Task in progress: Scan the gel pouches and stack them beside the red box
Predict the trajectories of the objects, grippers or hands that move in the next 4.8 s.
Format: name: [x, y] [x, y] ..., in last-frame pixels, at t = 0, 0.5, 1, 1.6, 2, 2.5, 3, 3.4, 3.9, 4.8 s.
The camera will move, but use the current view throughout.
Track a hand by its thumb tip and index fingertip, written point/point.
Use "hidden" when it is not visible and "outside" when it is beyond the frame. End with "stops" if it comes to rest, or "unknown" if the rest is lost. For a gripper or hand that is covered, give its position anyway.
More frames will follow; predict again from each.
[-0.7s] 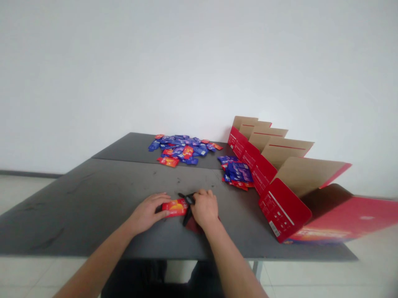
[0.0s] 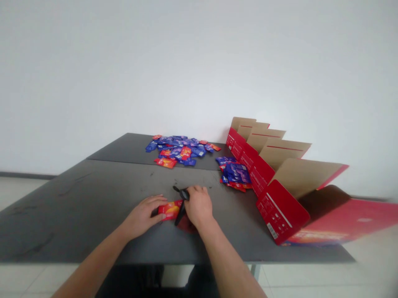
red and orange gel pouch: [170, 211] [173, 211] [173, 209] [174, 209] [177, 208] [180, 207] [168, 207] [173, 210] [171, 208] [174, 209]
black and dark red handheld scanner: [185, 210] [193, 209] [194, 208] [194, 210] [169, 222] [165, 218] [174, 212] [196, 208] [183, 211] [212, 211]
right hand: [186, 199]/[184, 195] [192, 197]/[190, 194] [196, 201]/[194, 200] [196, 199]/[194, 200] [172, 205]/[169, 207] [169, 201]/[167, 204] [177, 199]/[175, 200] [197, 197]/[194, 197] [188, 200]/[185, 202] [216, 200]/[213, 198]

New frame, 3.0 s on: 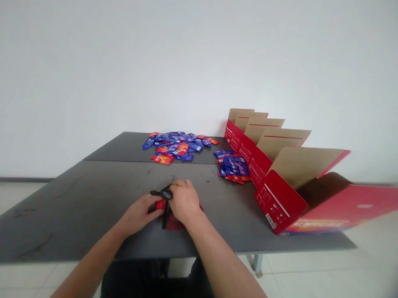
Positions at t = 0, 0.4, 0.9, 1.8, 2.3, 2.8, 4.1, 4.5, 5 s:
black and dark red handheld scanner: [172, 209] [194, 205] [181, 208] [211, 207] [210, 207] [210, 206] [185, 212] stops
right hand: [173, 196]/[172, 197] [195, 193]/[192, 194] [185, 197]/[182, 199] [214, 196]/[211, 193] [214, 198]/[211, 194] [214, 197]/[211, 195] [190, 202]/[186, 200] stops

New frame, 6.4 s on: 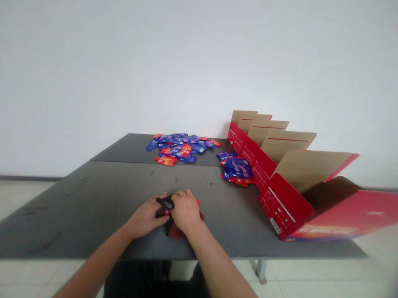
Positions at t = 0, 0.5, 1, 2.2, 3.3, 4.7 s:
red and orange gel pouch: [177, 210] [183, 208] [184, 207] [175, 207] [176, 205] [172, 205]
black and dark red handheld scanner: [175, 217] [171, 221] [166, 221] [186, 211] [189, 209] [181, 208]
right hand: [176, 203]/[175, 204] [175, 205]/[172, 203] [171, 204]/[169, 204] [189, 200]/[186, 200] [192, 198]/[189, 199] [185, 195]/[183, 194]

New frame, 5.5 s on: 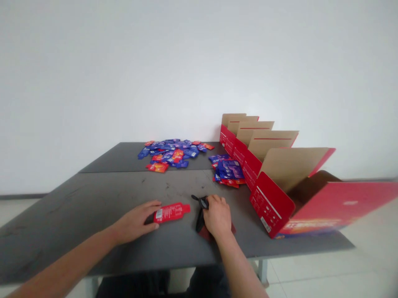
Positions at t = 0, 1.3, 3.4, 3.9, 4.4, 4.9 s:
red and orange gel pouch: [170, 213] [193, 171] [227, 164] stops
blue and purple gel pouch: hidden hidden hidden hidden [159, 167] [172, 206]
left hand: [157, 224]/[162, 209] [190, 171]/[185, 173] [166, 152]/[165, 148] [162, 151]/[160, 151] [156, 164]/[150, 164] [167, 198]/[164, 203]

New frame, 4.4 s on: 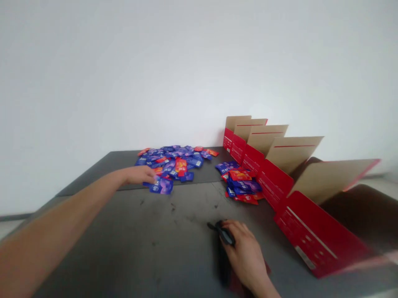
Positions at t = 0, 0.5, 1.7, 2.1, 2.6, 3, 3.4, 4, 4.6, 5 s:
black and dark red handheld scanner: [228, 257] [225, 251] [219, 249] [214, 251] [213, 252] [189, 271] [184, 269] [184, 275] [208, 258] [192, 267]
blue and purple gel pouch: [161, 185] [182, 238] [192, 251] [190, 249] [190, 249] [179, 260] hidden hidden [192, 248] [181, 255]
left hand: [157, 182]/[150, 183] [175, 230]/[171, 234] [180, 246]/[174, 252] [180, 244]/[175, 251] [179, 245]/[175, 251] [177, 245]/[177, 246] [176, 245]/[177, 244] [176, 246]/[176, 248] stops
right hand: [227, 236]/[220, 231] [223, 232]/[218, 225] [216, 233]/[212, 228] [214, 237]/[210, 233] [215, 238]/[210, 236] [193, 245]/[189, 244] [190, 241]/[187, 239] [189, 249]/[186, 247] [210, 239]/[206, 235] [195, 242]/[193, 241]

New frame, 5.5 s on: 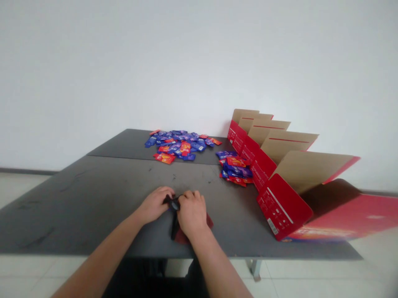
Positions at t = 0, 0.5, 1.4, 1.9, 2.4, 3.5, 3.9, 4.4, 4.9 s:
black and dark red handheld scanner: [179, 219] [216, 211] [215, 211] [215, 211] [215, 210] [201, 201] [187, 207] [196, 201] [200, 198]
blue and purple gel pouch: [182, 205] [189, 203] [190, 201] [193, 198] [197, 184] [181, 199] [175, 205] [181, 200] [183, 201]
left hand: [173, 201]/[172, 204] [173, 202]/[170, 205] [182, 215]/[185, 199] [180, 202]/[190, 199] [190, 183]/[186, 188] [175, 200]/[172, 205] [175, 199]/[176, 202] [175, 200]/[172, 204] [175, 200]/[171, 205]
right hand: [184, 201]/[181, 202] [219, 199]/[219, 197] [219, 201]/[219, 199] [220, 201]/[219, 199] [219, 201]/[218, 199] [202, 193]/[199, 193] [186, 195]/[182, 192] [196, 192]/[194, 191] [201, 190]/[198, 190]

